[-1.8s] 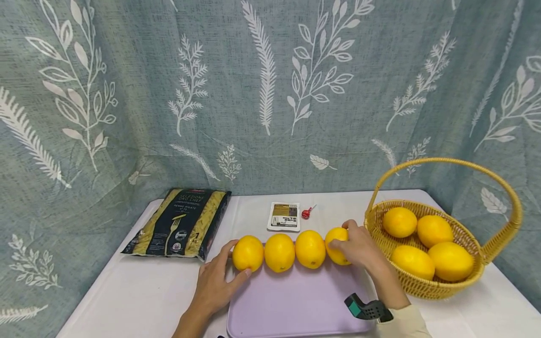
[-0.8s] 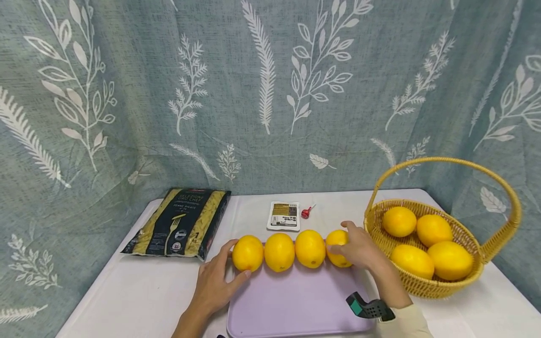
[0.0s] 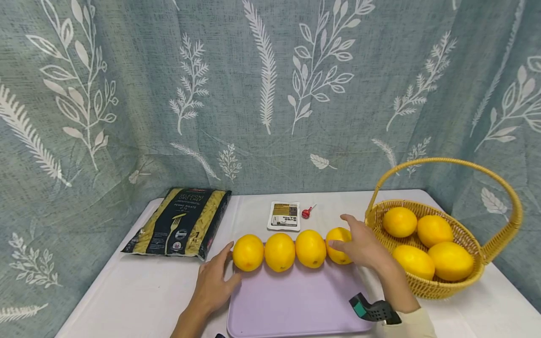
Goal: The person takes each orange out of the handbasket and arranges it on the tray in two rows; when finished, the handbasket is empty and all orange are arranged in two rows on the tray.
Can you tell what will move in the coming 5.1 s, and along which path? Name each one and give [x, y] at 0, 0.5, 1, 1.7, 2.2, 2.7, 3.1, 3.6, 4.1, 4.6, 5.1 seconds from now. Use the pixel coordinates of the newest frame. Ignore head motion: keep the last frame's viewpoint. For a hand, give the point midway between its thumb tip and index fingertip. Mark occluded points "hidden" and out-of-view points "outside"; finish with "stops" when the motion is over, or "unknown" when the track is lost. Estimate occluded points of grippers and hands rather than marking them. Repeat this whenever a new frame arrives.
orange: [413, 263] [413, 263] [413, 263] [413, 262] [410, 261] [408, 259] [404, 252] [398, 237] [382, 229] [359, 228] [330, 232]
right hand: [323, 227] [347, 215] [368, 222] [379, 243] [384, 248] [382, 249] [379, 238] [374, 221] [361, 213] [340, 211] [313, 216]

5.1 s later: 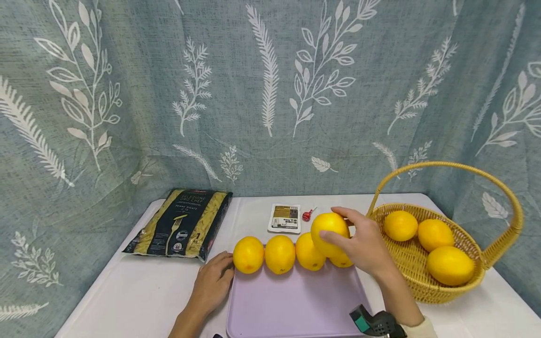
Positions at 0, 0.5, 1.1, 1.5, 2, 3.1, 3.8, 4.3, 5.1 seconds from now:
orange: [330, 235] [305, 246] [278, 264] [264, 281] [254, 299] [251, 305] [246, 308] stops
right hand: [314, 219] [290, 229] [261, 248] [248, 262] [238, 277] [238, 281] [235, 284] [239, 278] [273, 247]

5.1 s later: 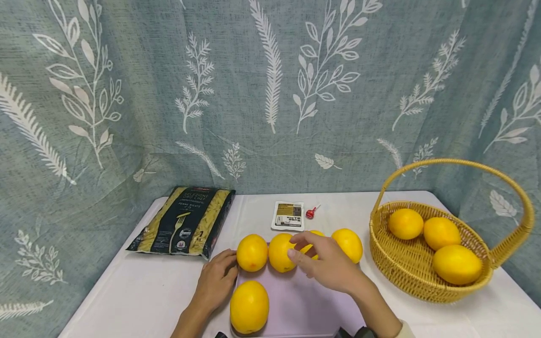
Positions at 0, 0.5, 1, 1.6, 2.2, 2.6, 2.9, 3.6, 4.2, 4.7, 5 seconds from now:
orange: [457, 265] [457, 265] [457, 265] [457, 265] [453, 264] [436, 257] [434, 257] [425, 251] [418, 246] [405, 236] [399, 232]
right hand: [277, 246] [315, 223] [358, 213] [396, 216] [421, 225] [418, 233] [410, 237] unknown

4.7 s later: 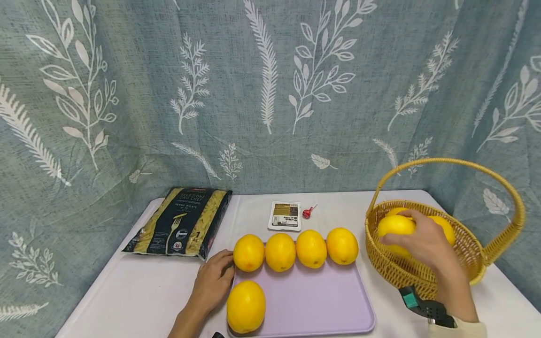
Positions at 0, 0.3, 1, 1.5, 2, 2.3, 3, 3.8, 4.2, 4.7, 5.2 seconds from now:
orange: [399, 236] [393, 231] [357, 233] [330, 247] [306, 268] [301, 276] [288, 292] [284, 300] stops
right hand: [376, 224] [370, 219] [336, 218] [309, 235] [286, 254] [281, 262] [270, 280] [270, 282] [273, 281] [281, 268] [304, 242]

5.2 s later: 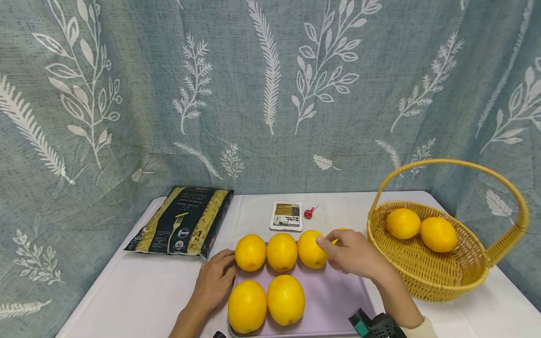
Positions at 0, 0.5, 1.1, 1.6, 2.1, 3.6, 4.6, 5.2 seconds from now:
orange: [439, 235] [439, 235] [439, 235] [439, 235] [436, 234] [431, 243] [429, 229] [417, 220]
right hand: [306, 242] [326, 224] [362, 212] [404, 210] [419, 216] [412, 229] [412, 212] [397, 202]

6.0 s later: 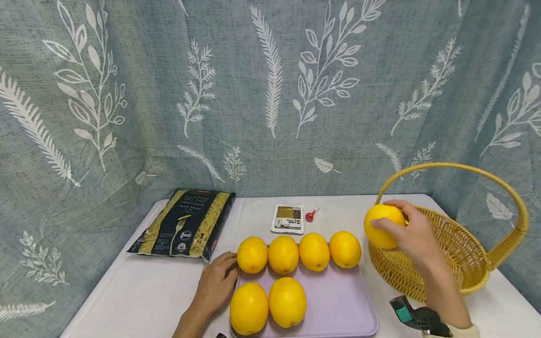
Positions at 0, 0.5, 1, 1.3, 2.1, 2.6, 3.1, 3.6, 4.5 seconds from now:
orange: [385, 226] [370, 232] [355, 240] [347, 247] [332, 271] [325, 287] stops
right hand: [365, 208] [348, 214] [334, 223] [326, 231] [310, 256] [302, 274] [301, 277] [302, 275] [324, 243]

